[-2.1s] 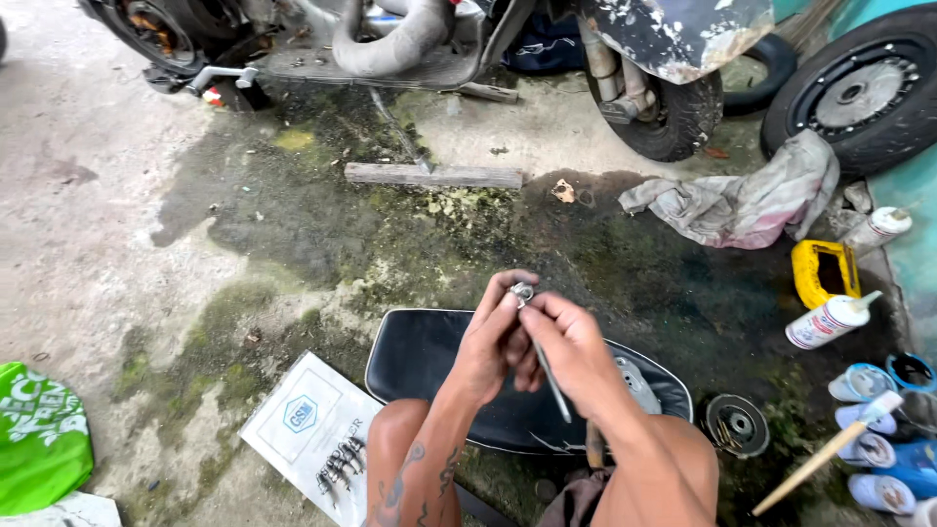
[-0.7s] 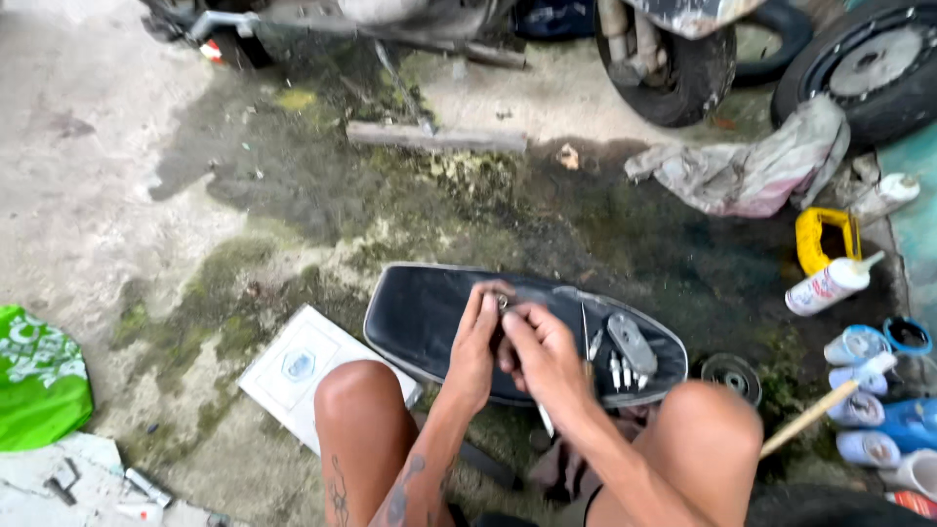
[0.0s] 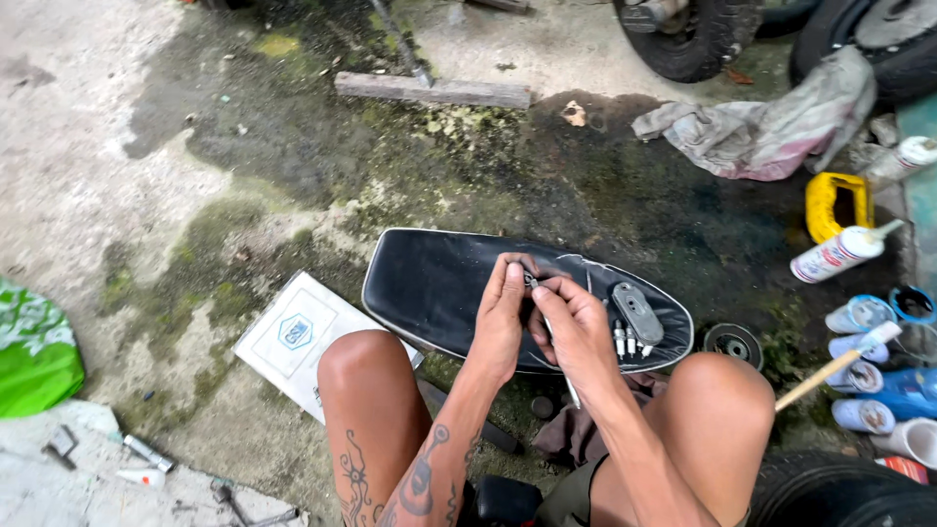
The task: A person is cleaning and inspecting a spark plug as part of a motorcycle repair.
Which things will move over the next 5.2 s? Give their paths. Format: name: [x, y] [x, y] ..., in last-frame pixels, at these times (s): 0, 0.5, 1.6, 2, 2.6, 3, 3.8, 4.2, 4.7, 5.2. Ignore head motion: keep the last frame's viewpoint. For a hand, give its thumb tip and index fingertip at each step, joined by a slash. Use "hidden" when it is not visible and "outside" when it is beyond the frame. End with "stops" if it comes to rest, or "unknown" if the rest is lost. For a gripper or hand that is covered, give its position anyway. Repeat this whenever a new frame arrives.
spark plug: [529, 280] [520, 283] [501, 294] [494, 270] [507, 268] [520, 277] [515, 284] [509, 269] stops
thin metal file: [555, 347] [555, 346] [511, 300] [538, 330] [530, 280] [538, 279] [530, 287] [534, 277] [529, 280] [528, 282]
left hand: [526, 262]/[548, 274] [512, 262]/[532, 279] [502, 268]/[506, 293] [489, 274]/[508, 262] [495, 256]/[523, 260] [518, 266]/[543, 261] [507, 289]/[531, 264] [502, 272]/[527, 251] stops
right hand: [539, 290]/[527, 299] [529, 291]/[523, 305] [514, 297]/[514, 333] [523, 284]/[503, 299] [524, 281]/[507, 296] [530, 284]/[521, 303] [519, 292]/[514, 310] [537, 283]/[507, 296] [538, 286]/[513, 310] [537, 289]/[510, 306]

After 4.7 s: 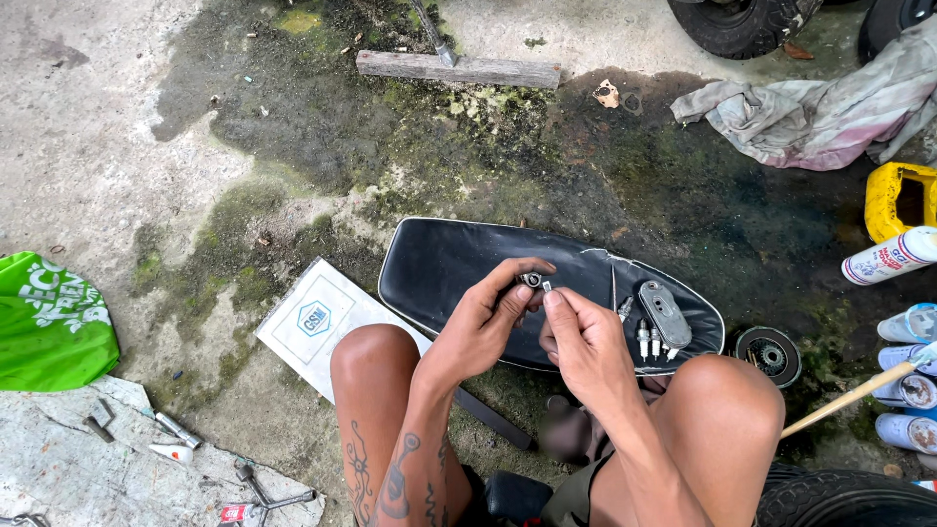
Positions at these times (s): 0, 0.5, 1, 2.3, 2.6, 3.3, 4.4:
left hand: [524, 282]/[553, 262] [525, 284]/[550, 260] [521, 285]/[549, 263] [534, 298]/[559, 287] [535, 290]/[544, 276] [533, 279]/[549, 262] [537, 277]/[557, 262]
right hand: [558, 295]/[530, 319] [557, 298]/[528, 314] [553, 301]/[525, 317] [549, 295]/[548, 343] [563, 292]/[537, 316] [558, 290]/[539, 278] [564, 292]/[542, 284]

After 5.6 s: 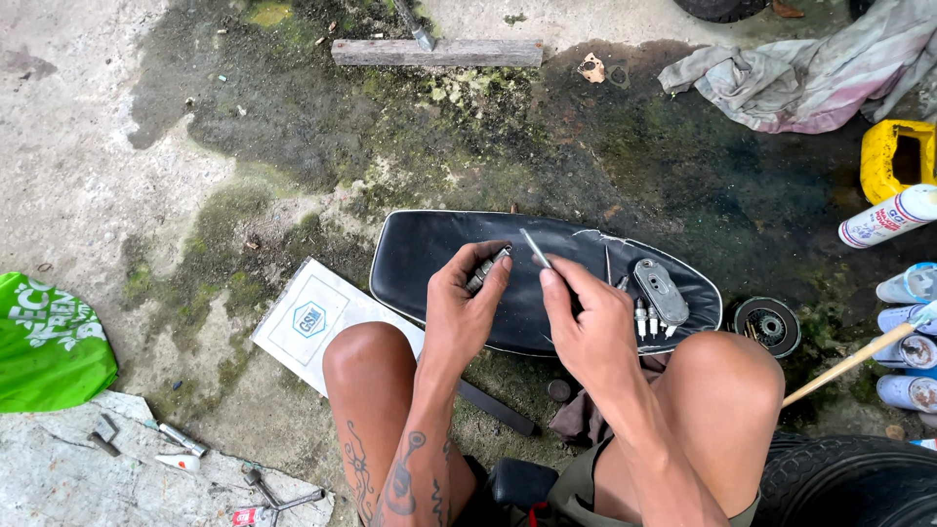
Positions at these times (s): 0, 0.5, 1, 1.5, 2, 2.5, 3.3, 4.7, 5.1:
spark plug: [489, 266] [492, 261] [519, 263] [514, 259] [501, 261] [507, 259] [511, 262] stops
thin metal file: [542, 258] [536, 256] [544, 276] [538, 270] [541, 265] [524, 276] [525, 278] [524, 282] [531, 275]
left hand: [506, 259]/[511, 248] [500, 257]/[509, 245] [512, 260]/[536, 250] [513, 259]/[529, 247] [505, 257]/[523, 245] [499, 255]/[525, 247] [500, 255]/[535, 251] [508, 263]/[523, 246] [524, 268]/[535, 251]
right hand: [548, 275]/[530, 258] [546, 276]/[522, 263] [553, 294]/[530, 282] [548, 283]/[526, 287] [551, 275]/[530, 275] [537, 291]/[521, 285] [545, 293]/[522, 289] [537, 289]/[517, 291] [542, 284]/[522, 284]

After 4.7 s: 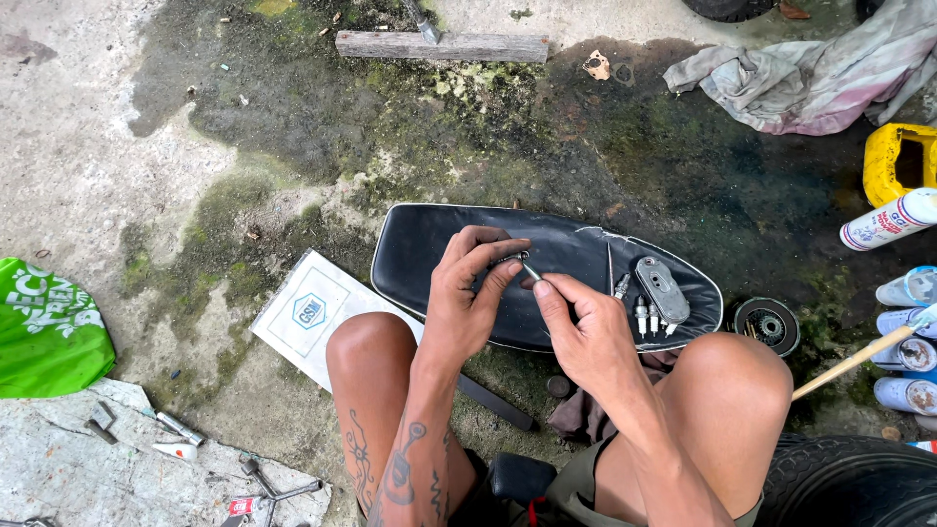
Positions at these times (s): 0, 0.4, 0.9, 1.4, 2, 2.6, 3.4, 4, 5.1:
spark plug: [515, 258] [517, 261] [515, 253] [467, 333] [461, 354] [454, 349] [472, 348] [471, 345] [462, 338]
thin metal file: [533, 274] [538, 269] [547, 279] [477, 356] [490, 369] [494, 393] stops
dark-handled wire brush: [492, 401] [492, 401] [492, 401] [492, 401] [492, 401] [492, 401] [491, 336] [497, 335] [517, 342]
left hand: [513, 256]/[529, 239] [529, 261]/[540, 245] [514, 245]/[531, 230] [471, 333]/[472, 321] [474, 354]/[469, 341] [459, 356]/[460, 330] [470, 340]/[481, 335] [460, 337]/[476, 337] [449, 338]/[459, 329]
right hand: [542, 283]/[521, 285] [547, 279]/[526, 278] [552, 277]/[531, 280] [510, 340]/[499, 329] [522, 383]/[521, 384] [495, 414]/[494, 390] [514, 374]/[517, 342] [514, 379]/[523, 345] [520, 377]/[520, 396]

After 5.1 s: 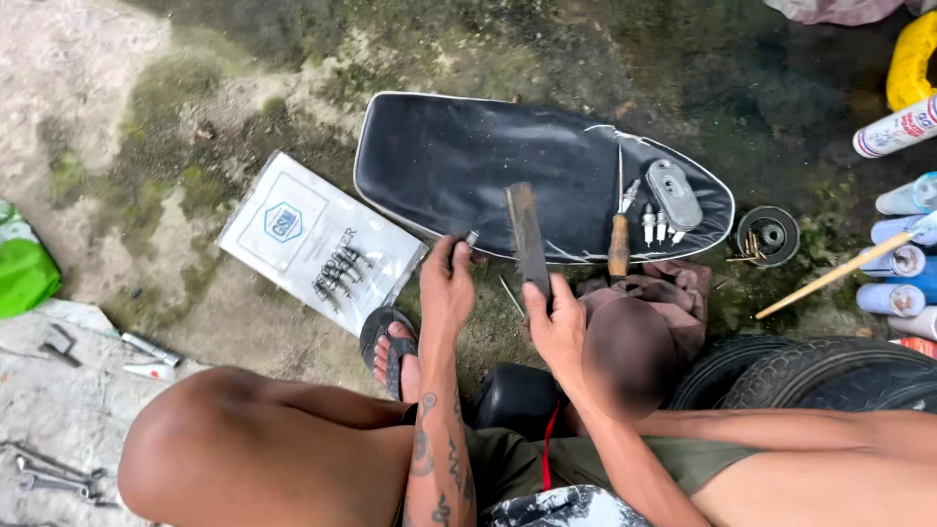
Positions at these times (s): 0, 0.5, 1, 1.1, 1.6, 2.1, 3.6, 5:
spark plug: [468, 242] [473, 251] [466, 232] [473, 235] [501, 251] [515, 246] [495, 236] [486, 245]
dark-handled wire brush: [529, 246] [511, 265] [546, 263] [547, 252] [523, 241] [541, 223] [527, 233] [514, 244]
left hand: [454, 242]/[465, 232] [470, 240]/[497, 253] [447, 232]/[473, 235] [468, 235]/[472, 230] [488, 244]/[510, 252] [512, 247]/[518, 242] [483, 238]/[507, 243] [466, 234]/[493, 255]
right hand: [531, 284]/[529, 303] [515, 297]/[521, 291] [534, 296]/[539, 291] [542, 282]/[555, 262] [526, 281]/[545, 245] [540, 269]/[568, 228] [527, 274]/[549, 236] [522, 277]/[542, 240]

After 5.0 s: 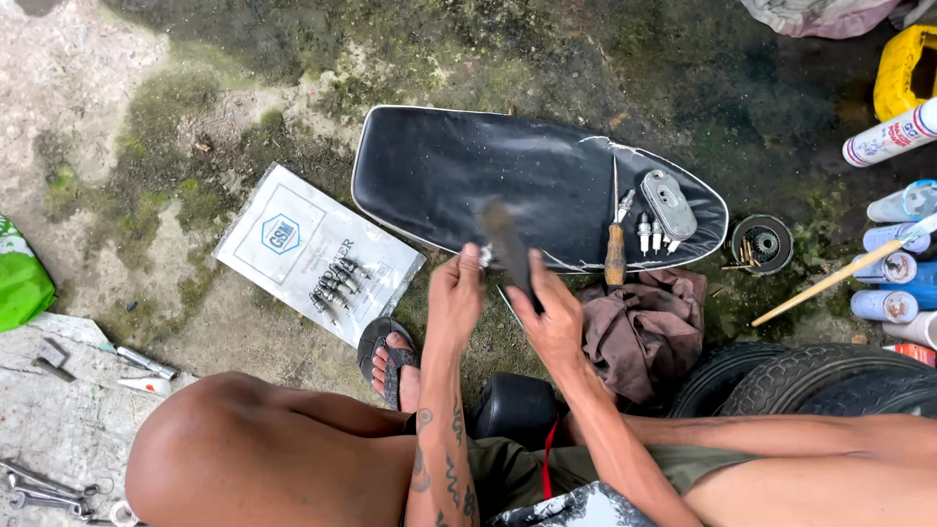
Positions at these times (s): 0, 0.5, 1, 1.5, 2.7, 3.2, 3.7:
spark plug: [483, 256] [490, 252] [493, 248] [469, 245] [465, 237] [564, 282] hidden
dark-handled wire brush: [511, 255] [503, 235] [511, 235] [518, 256] hidden [490, 350] [490, 350]
brown rag: [644, 331] [644, 331] [644, 331] [644, 331] [644, 331] [640, 293] [661, 302]
left hand: [463, 246]/[490, 266] [475, 243]/[499, 268] [482, 248]/[501, 267] [456, 253]/[471, 262] [456, 245]/[475, 246] [561, 289]/[561, 288] [613, 313]/[604, 291]
right hand: [519, 287]/[538, 250] [515, 274]/[531, 234] [519, 273]/[532, 231] [516, 293]/[531, 255] [499, 304]/[501, 295] [607, 298]/[618, 297] [633, 282]/[615, 295]

